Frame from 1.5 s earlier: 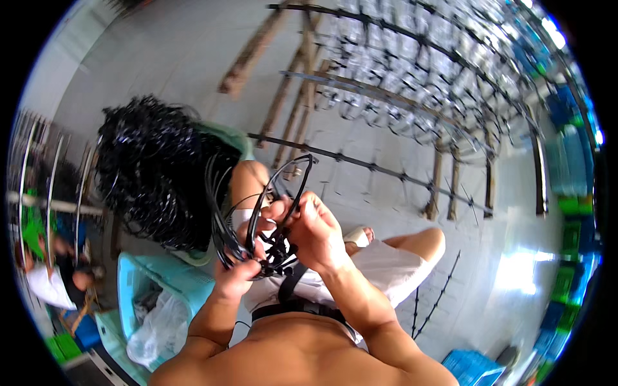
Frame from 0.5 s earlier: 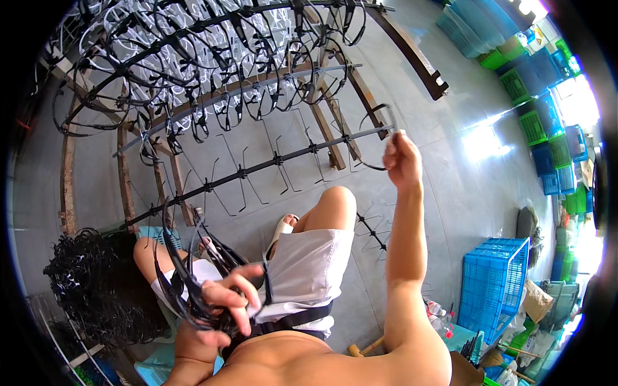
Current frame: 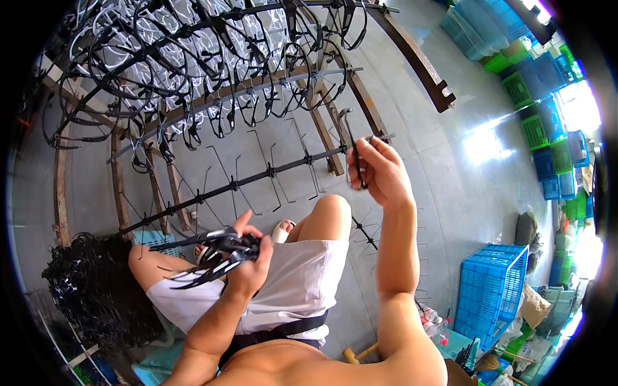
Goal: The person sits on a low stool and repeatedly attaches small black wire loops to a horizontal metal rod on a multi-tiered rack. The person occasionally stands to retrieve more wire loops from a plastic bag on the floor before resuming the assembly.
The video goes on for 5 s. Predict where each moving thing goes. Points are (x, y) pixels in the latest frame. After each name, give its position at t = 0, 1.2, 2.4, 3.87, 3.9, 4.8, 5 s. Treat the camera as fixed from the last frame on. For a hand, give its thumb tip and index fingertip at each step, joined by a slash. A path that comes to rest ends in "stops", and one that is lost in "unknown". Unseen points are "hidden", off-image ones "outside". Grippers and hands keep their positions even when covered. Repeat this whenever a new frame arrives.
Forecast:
bunch of black loop frames: (217, 256) (196, 258) (195, 248) (201, 269) (198, 266) (195, 245) (196, 245)
black loop frame: (354, 152) (337, 144) (339, 147) stops
black loop frame: hidden hidden hidden (327, 250) (361, 238) (298, 156) (296, 155)
left hand: (267, 240)/(248, 213) (239, 228)/(235, 231) (236, 220)/(232, 223) (237, 266)/(232, 247) (233, 263)/(227, 245) (239, 226)/(236, 225) (237, 225)/(236, 225)
right hand: (364, 140)/(358, 151) (341, 137)/(338, 145) (346, 133)/(346, 136) (358, 251)/(338, 241) (388, 237)/(367, 223) (291, 139)/(291, 144) (289, 140)/(289, 144)

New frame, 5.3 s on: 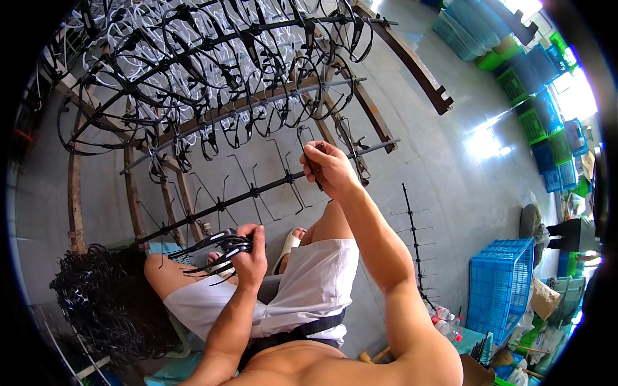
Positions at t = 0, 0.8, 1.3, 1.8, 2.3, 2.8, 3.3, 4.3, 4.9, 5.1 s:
bunch of black loop frames: (219, 251) (218, 247) (221, 248) (214, 226) (232, 228) (258, 267) (275, 286) (219, 250) (229, 227) (225, 225)
black loop frame: (311, 161) (311, 165) (313, 171) (313, 171) (290, 186) (300, 241) (312, 268) (313, 160) (523, 259) (522, 259)
left hand: (260, 229)/(260, 230) (258, 219)/(257, 220) (262, 223)/(260, 223) (238, 206)/(234, 202) (247, 207)/(244, 208) (247, 251)/(246, 241) (265, 278)/(275, 283) (257, 234)/(239, 216) (244, 214)/(244, 213) (239, 212)/(239, 210)
right hand: (308, 145)/(308, 149) (314, 162)/(311, 158) (317, 196)/(334, 172) (308, 193)/(314, 200) (299, 205)/(289, 201) (299, 258)/(299, 251) (292, 311)/(285, 299) (312, 147)/(306, 138) (534, 254)/(543, 261) (534, 254)/(543, 262)

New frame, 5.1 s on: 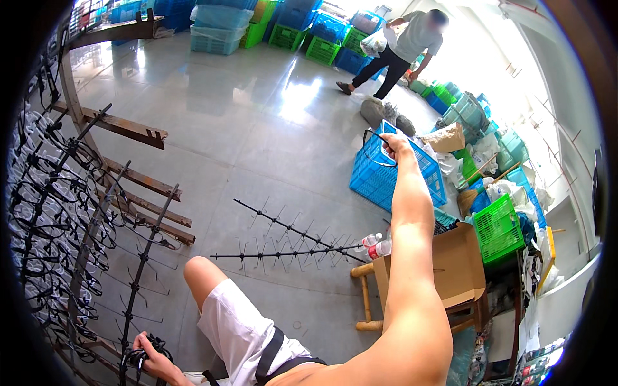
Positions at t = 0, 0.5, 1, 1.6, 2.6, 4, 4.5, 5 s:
bunch of black loop frames: (143, 354) (142, 354) (175, 377) (194, 385) (160, 379) (152, 369) stops
black loop frame: (377, 149) (342, 139) (175, 340) (156, 344) (116, 305) (127, 264) stops
left hand: (138, 338)/(140, 336) (138, 337)/(141, 336) (185, 348)/(169, 348) (217, 362)/(211, 351) (155, 336)/(147, 335) (156, 338)/(154, 341) stops
right hand: (381, 135)/(399, 130) (341, 126)/(343, 133) (189, 345)/(189, 342) (167, 330)/(170, 330) (105, 288)/(109, 287) (122, 261)/(123, 261) (122, 270)/(125, 269) (124, 265)/(128, 263)

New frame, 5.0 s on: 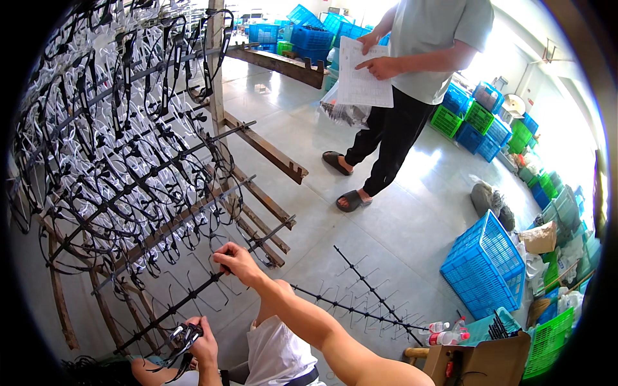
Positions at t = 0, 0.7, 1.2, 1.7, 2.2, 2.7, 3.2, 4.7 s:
bunch of black loop frames: (182, 342) (181, 347) (182, 345) (185, 351) (194, 350) (216, 354) (206, 354) (215, 346)
black loop frame: (220, 261) (216, 272) (218, 272) (227, 288) stops
left hand: (203, 320)/(200, 322) (199, 311)/(196, 314) (201, 310)/(198, 313) (208, 331)/(204, 329) (209, 348)/(221, 339) (234, 363)/(239, 350) (230, 365)/(238, 355) (199, 347)/(205, 349)
right hand: (215, 255)/(218, 255) (224, 257)/(226, 259) (223, 254)/(227, 257) (234, 269)/(240, 250) (222, 364)/(213, 349) (228, 363)/(224, 344) (232, 385)/(222, 364) (245, 368)/(243, 367)

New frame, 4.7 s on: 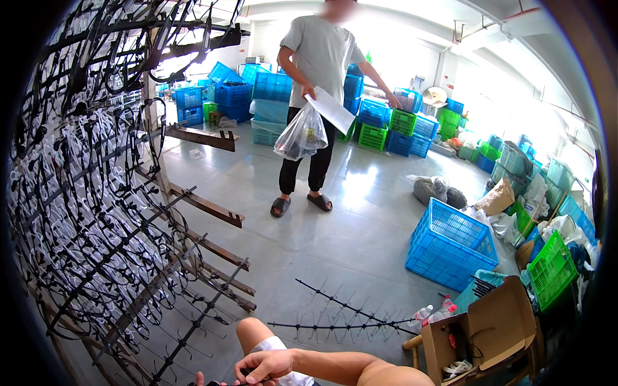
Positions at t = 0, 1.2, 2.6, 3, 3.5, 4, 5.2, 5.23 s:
bunch of black loop frames: (216, 383) outside outside outside (376, 236) (391, 158) (425, 121) (426, 123)
black loop frame: (247, 374) (438, 230) hidden hidden (392, 381) (430, 192) (432, 131) (432, 131)
left hand: outside outside/(186, 371) outside outside (397, 259)/(395, 246) (417, 180)/(414, 176) (431, 128)/(434, 130) (432, 129)/(435, 131)
right hand: (244, 385)/outside (439, 219)/(456, 218) outside outside (390, 382)/(393, 383) (433, 192)/(429, 192) (434, 130)/(432, 133) (435, 130)/(434, 134)

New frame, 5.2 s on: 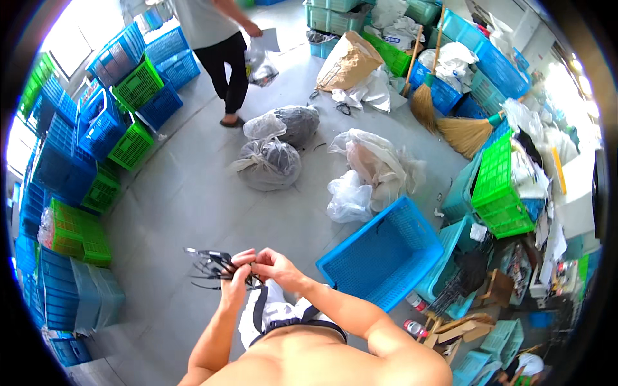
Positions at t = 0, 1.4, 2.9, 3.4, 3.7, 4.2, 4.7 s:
bunch of black loop frames: (215, 265) (256, 194) (240, 187) (243, 165) (245, 162) (243, 158) (225, 79)
black loop frame: (253, 275) (280, 126) (283, 124) (285, 120) (279, 121) (278, 124) (300, 133)
left hand: (246, 270)/(254, 262) (280, 192)/(276, 196) (256, 184)/(253, 188) (261, 163)/(258, 167) (261, 161)/(259, 165) (260, 158)/(258, 161) (236, 145)/(234, 146)
right hand: (254, 267)/(257, 265) (283, 125)/(280, 125) (285, 121)/(284, 123) (287, 118)/(289, 120) (281, 120)/(282, 122) (280, 122)/(281, 124) (306, 131)/(307, 135)

